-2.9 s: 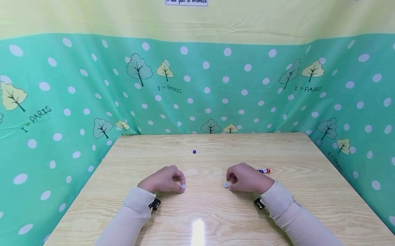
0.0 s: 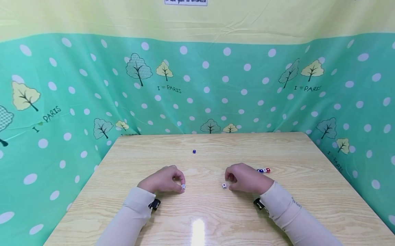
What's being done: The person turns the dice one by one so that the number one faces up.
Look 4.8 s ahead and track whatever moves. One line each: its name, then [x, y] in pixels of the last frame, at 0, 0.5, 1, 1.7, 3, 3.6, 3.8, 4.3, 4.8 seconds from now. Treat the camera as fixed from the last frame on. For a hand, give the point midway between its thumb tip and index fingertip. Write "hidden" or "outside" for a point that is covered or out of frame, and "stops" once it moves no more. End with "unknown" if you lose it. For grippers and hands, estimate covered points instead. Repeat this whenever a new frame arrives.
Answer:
white die: [224, 186] [224, 185] [227, 183] [242, 169] [248, 172] [249, 172] [249, 173] [251, 173] [253, 173]
right hand: [227, 186] [223, 189] [226, 185] [241, 173] [247, 174] [247, 175] [248, 175] [250, 175] [252, 175]

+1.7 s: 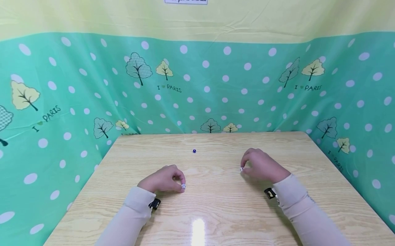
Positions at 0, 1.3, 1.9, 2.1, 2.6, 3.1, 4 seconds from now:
white die: [242, 169] [248, 172] [249, 172] [249, 172] [251, 172] stops
right hand: [241, 172] [247, 174] [248, 174] [248, 175] [250, 175] stops

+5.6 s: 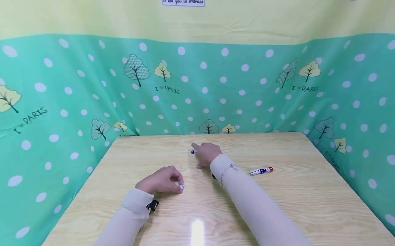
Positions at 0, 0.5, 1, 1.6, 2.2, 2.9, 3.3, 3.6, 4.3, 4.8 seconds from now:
right hand: [192, 157] [192, 161] [193, 160] [194, 158] [199, 166] [209, 180] [216, 189] [222, 194] [225, 196] [217, 195]

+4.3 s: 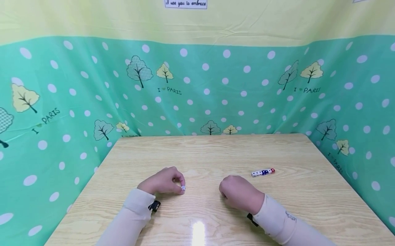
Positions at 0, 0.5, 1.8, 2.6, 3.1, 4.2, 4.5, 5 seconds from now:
right hand: [227, 197] [218, 196] [218, 193] [222, 194] [220, 195] [222, 193] stops

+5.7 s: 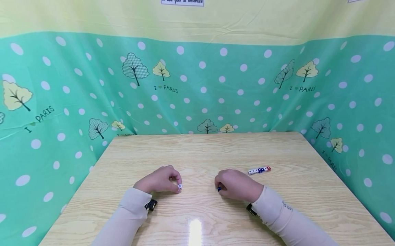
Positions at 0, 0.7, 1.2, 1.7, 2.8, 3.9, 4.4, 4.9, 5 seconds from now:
blue die: [219, 189] [218, 189] [218, 188] [219, 188] [220, 188] [234, 180] [239, 177] [243, 176] [244, 176]
right hand: [218, 192] [217, 192] [216, 192] [218, 193] [219, 191] [233, 184] [238, 180] [243, 179] [244, 179]

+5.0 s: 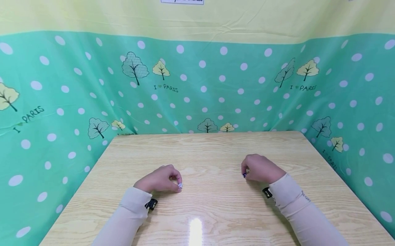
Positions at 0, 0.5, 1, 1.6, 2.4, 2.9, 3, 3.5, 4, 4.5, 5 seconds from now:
right hand: [245, 178] [247, 177] [247, 176] [247, 175] [250, 174] [262, 173] [264, 172] [269, 172] stops

